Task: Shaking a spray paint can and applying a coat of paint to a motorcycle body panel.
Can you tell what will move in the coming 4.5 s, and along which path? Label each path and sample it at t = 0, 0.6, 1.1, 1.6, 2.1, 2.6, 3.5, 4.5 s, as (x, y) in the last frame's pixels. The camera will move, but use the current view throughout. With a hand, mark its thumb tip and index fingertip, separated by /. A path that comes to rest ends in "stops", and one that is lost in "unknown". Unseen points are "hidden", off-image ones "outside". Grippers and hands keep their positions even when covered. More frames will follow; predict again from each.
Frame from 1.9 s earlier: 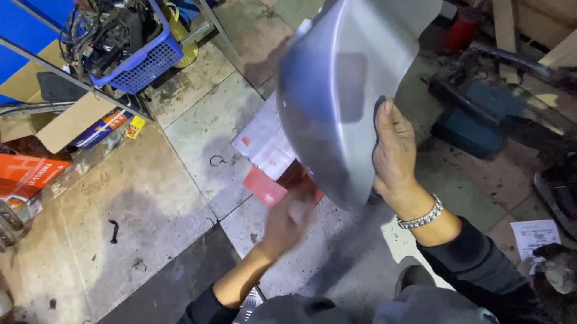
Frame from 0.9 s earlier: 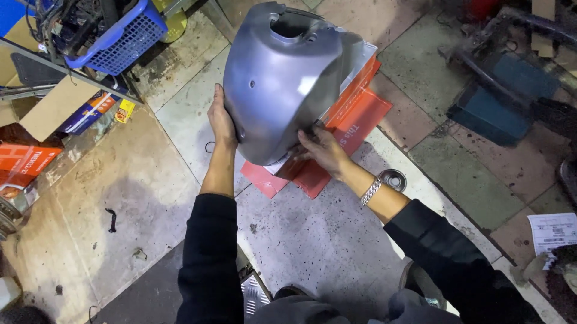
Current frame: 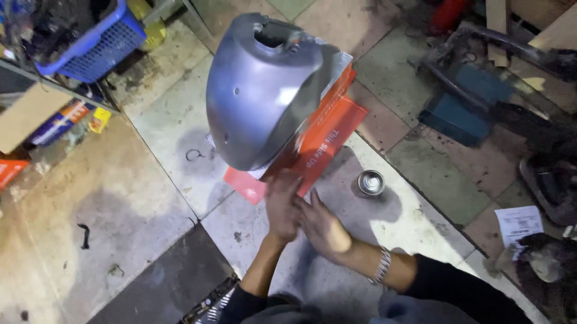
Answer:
blue and gold spray paint can: (370, 184) (370, 184) (360, 194) (362, 213) (387, 224) (406, 205) (392, 226) (415, 189)
left hand: (305, 208)/(301, 175) (239, 200)/(254, 218) (356, 239)/(331, 214) (358, 266)/(346, 238) (295, 283)/(295, 260) (298, 282)/(299, 262) (295, 289)/(294, 269) (299, 285)/(298, 265)
right hand: (315, 193)/(283, 195) (357, 197)/(397, 170) (355, 204)/(338, 171) (344, 226)/(349, 178) (368, 239)/(381, 197) (431, 203)/(416, 187) (363, 247)/(369, 191) (427, 186)/(418, 182)

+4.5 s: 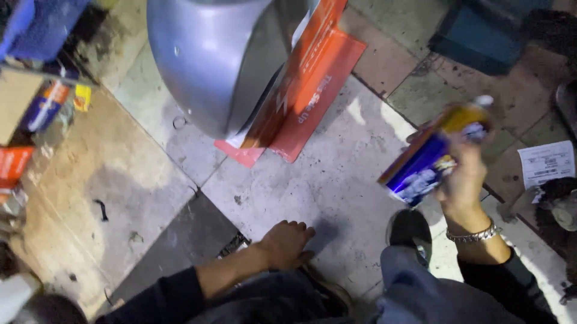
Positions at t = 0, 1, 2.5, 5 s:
blue and gold spray paint can: (436, 153) (405, 222) (331, 180) (240, 213)
left hand: (307, 256)/(307, 235) (321, 247)/(321, 232) (317, 186)/(294, 139) (216, 218)/(221, 204)
right hand: (458, 142)/(449, 136) (388, 229)/(418, 159) (321, 221)/(346, 135) (332, 232)/(320, 208)

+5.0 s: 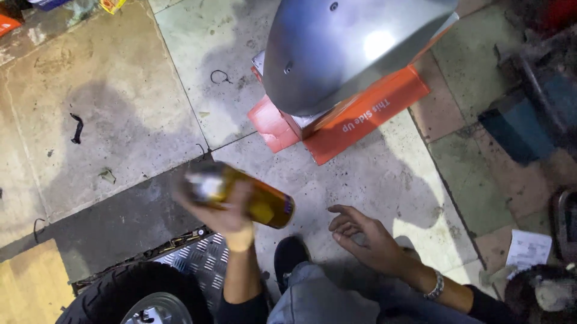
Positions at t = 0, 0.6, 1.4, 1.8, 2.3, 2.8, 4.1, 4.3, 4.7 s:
blue and gold spray paint can: (242, 194) (277, 206) (299, 217) (297, 217) (265, 200) (283, 200) (416, 223) (375, 192) (266, 184)
left hand: (216, 192)/(230, 178) (286, 204)/(250, 164) (230, 180)/(244, 169) (230, 173)/(244, 168) (224, 180)/(243, 166) (247, 188)/(255, 158) (371, 238)/(376, 203) (357, 231)/(335, 178) (296, 194)/(283, 197)
right hand: (337, 237)/(328, 211) (348, 235)/(333, 209) (350, 235)/(334, 212) (350, 233)/(334, 210) (350, 226)/(333, 205) (346, 226)/(336, 202) (432, 199)/(499, 170) (405, 210)/(440, 169) (358, 229)/(350, 218)

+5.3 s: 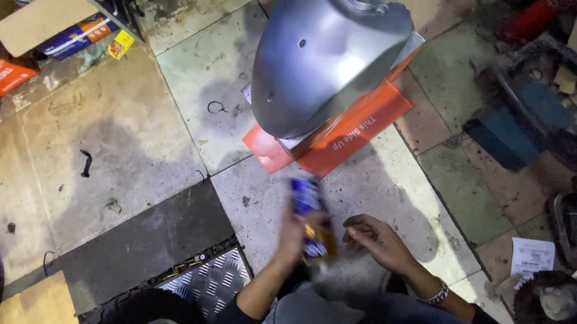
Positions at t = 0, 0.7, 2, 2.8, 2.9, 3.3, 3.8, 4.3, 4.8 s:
blue and gold spray paint can: (313, 221) (398, 194) (411, 184) (352, 222) (350, 222) (354, 231) (403, 203) (403, 207) (357, 226)
left hand: (312, 215)/(313, 199) (340, 205)/(334, 185) (354, 243)/(339, 208) (330, 263)/(349, 215) (329, 263)/(349, 214) (328, 263)/(356, 244) (347, 246)/(354, 226) (327, 215)/(335, 216) (348, 250)/(354, 229)
right hand: (352, 232)/(345, 229) (383, 218)/(378, 201) (394, 193)/(411, 166) (351, 224)/(379, 169) (351, 224)/(378, 170) (357, 228)/(374, 172) (396, 217)/(390, 198) (431, 208)/(415, 192) (344, 219)/(373, 175)

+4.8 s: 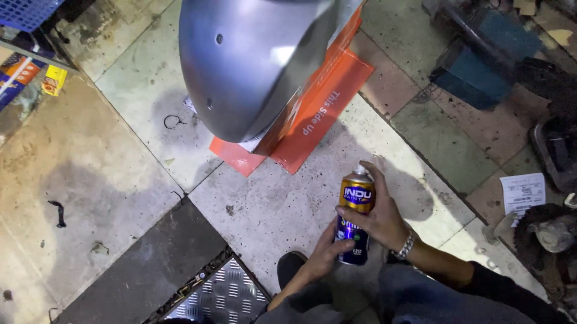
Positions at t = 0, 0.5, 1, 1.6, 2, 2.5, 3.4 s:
blue and gold spray paint can: (355, 217) (390, 199) (353, 205) (387, 197) (370, 203) (373, 198) (358, 227)
left hand: (351, 244)/(354, 219) (320, 208)/(331, 212) (345, 240)/(341, 216) (311, 207)/(325, 205) (320, 214)/(335, 209) (306, 208)/(322, 203) (312, 207)/(324, 207)
right hand: (340, 214)/(362, 161) (397, 190)/(419, 162) (348, 205)/(374, 154) (395, 196)/(381, 192) (359, 220)/(372, 194) (400, 177)/(388, 157) (367, 212)/(365, 190)

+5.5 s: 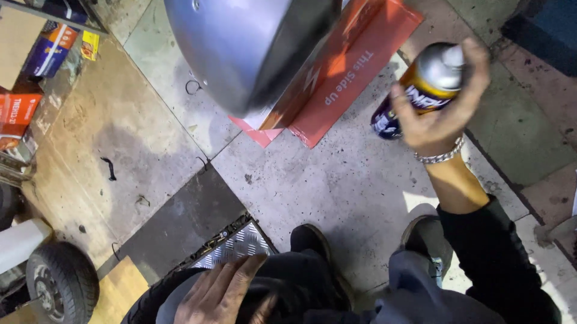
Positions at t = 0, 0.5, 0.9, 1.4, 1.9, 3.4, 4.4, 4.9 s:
blue and gold spray paint can: (419, 90) (428, 63) (395, 84) (397, 68) (400, 72) (458, 50) (439, 53) (431, 108)
left hand: (273, 295)/(259, 253) (270, 289)/(253, 245) (282, 290)/(271, 244) (290, 289)/(278, 244) (292, 297)/(282, 254) (292, 297)/(282, 250) (308, 293)/(296, 245) (322, 312)/(323, 284)
right hand: (388, 85)/(438, 58) (389, 67)/(440, 30) (374, 91)/(404, 69) (389, 76)/(398, 39) (366, 95)/(394, 59) (426, 48)/(476, 8) (384, 70)/outside (384, 125)/(413, 80)

